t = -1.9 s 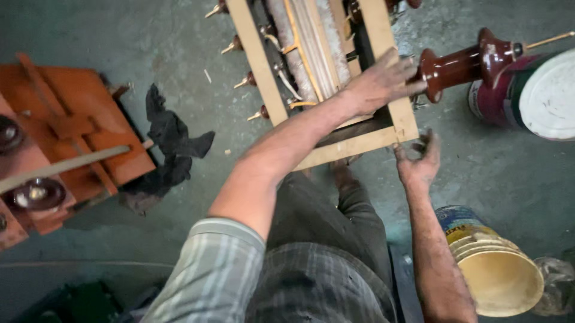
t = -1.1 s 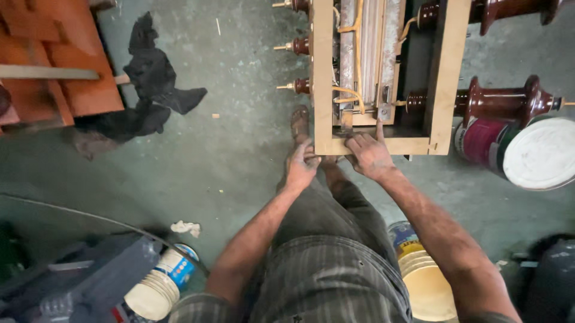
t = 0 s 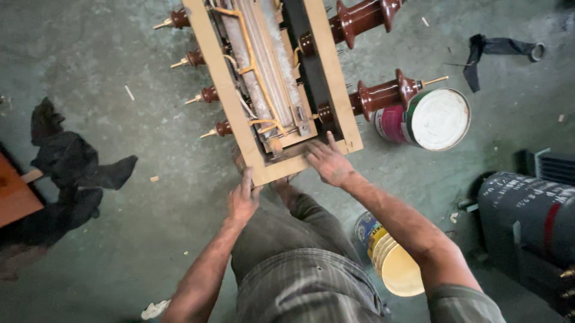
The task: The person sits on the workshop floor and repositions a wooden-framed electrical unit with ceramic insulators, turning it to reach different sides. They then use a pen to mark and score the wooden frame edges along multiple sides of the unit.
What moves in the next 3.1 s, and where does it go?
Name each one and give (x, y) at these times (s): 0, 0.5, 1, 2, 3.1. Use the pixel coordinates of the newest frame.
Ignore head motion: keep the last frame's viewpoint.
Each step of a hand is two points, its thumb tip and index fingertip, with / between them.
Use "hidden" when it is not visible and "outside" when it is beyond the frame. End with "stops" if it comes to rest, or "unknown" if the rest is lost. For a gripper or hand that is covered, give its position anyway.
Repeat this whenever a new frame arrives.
left hand: (261, 187)/(249, 166) (271, 161)/(265, 149) unknown
right hand: (321, 172)/(306, 155) (318, 159)/(314, 152) (283, 175)/(278, 169) (281, 177)/(276, 162) (222, 98)/(239, 87)

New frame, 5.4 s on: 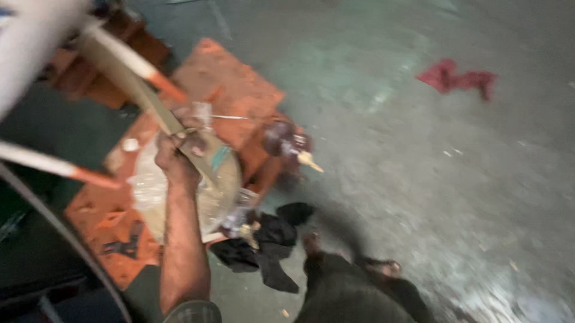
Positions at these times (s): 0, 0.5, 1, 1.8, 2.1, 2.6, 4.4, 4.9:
short tan gasket strip: (162, 115) outside outside outside outside outside outside outside
left hand: (179, 137)/(184, 128) outside outside outside outside outside outside outside
right hand: (438, 299)/(452, 303) outside outside outside outside outside outside outside

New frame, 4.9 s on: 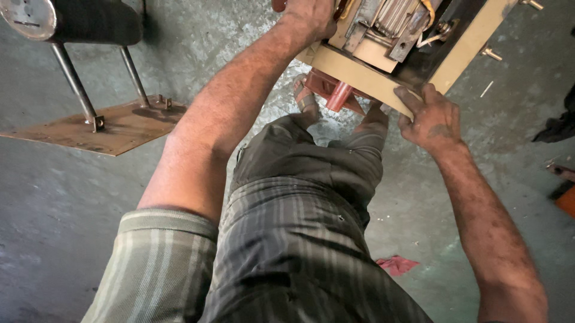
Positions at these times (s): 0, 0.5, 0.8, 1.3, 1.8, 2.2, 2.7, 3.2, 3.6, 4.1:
short tan gasket strip: (359, 77) (360, 77) (360, 77) (358, 77) (363, 78) (364, 79) (372, 84) (368, 83) stops
left hand: (330, 23)/(328, 6) (328, 21)/(327, 7) (328, 23)/(327, 10) (325, 29)/(324, 14) (315, 45)/outside (316, 41)/outside (315, 35)/outside (389, 120)/(423, 83) (391, 113)/(413, 91) (391, 108)/(414, 86)
right hand: (405, 119)/(398, 91) (404, 120)/(399, 93) (405, 120)/(400, 92) (406, 121)/(401, 92) (408, 120)/(402, 91) (408, 118)/(401, 90) (440, 122)/(436, 80) (416, 135)/(443, 91) (419, 127)/(439, 84) (446, 109)/(446, 78)

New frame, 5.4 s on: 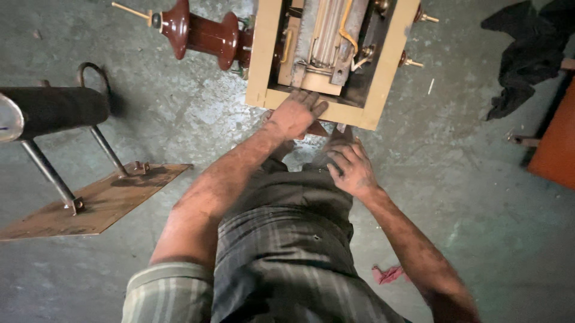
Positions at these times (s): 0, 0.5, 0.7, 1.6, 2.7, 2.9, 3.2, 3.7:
short tan gasket strip: (319, 108) (312, 106) (301, 106) (308, 108) (292, 105) (292, 102) (299, 102) (305, 104)
left hand: (305, 127)/(323, 104) (297, 112)/(311, 92) (261, 113)/(262, 80) (253, 114)/(230, 84) (254, 103)/(240, 85) (252, 99)/(241, 83) (250, 102)/(240, 88) (231, 94)/(216, 82)
right hand: (331, 166)/(330, 153) (325, 136)/(326, 120) (308, 125)/(307, 106) (279, 110)/(279, 97) (273, 87)/(274, 70) (273, 87)/(274, 70) (269, 83)/(273, 65) (342, 118)/(350, 102)

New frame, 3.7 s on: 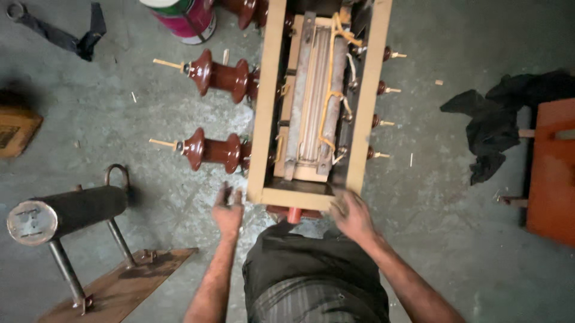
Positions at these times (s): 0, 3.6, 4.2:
short tan gasket strip: (301, 200) (301, 200) (273, 213)
left hand: (238, 190)/(226, 181) (365, 231)/(360, 231) (335, 191)/(324, 193)

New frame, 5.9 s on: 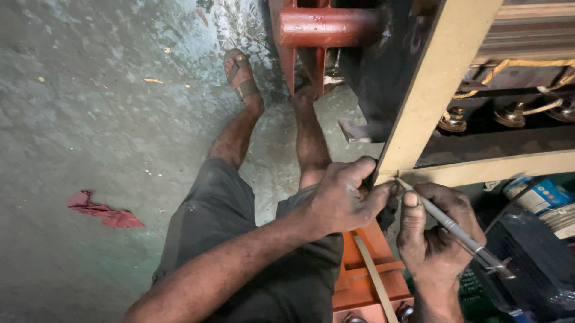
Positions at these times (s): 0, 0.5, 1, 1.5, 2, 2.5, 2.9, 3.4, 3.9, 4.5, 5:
short tan gasket strip: (436, 85) (437, 65) (439, 54) (437, 46) (444, 42) (445, 41) (443, 45) (447, 43) (446, 50) (458, 83) (466, 95)
silver pen: (452, 226) (444, 223) (450, 216) (413, 237) (405, 232) (405, 231) (493, 212) (473, 181) (493, 199) (437, 236) (412, 224)
left hand: (389, 188)/(384, 181) (385, 186)/(373, 182) (384, 185)/(374, 178) (383, 183)/(372, 178) (383, 180)/(379, 174) (384, 181)/(377, 178) (390, 181)/(376, 182) (391, 179)/(378, 179) (391, 181)/(382, 178) (378, 182)/(378, 177) (358, 176)/(362, 167)
right hand: (411, 194)/(422, 194) (407, 188)/(416, 187) (403, 187)/(413, 183) (394, 190)/(406, 186) (389, 187)/(401, 184) (390, 186)/(400, 183) (452, 191)/(450, 185) (432, 170)/(436, 164) (443, 175)/(450, 170) (407, 202)/(418, 194) (382, 191)/(396, 181)

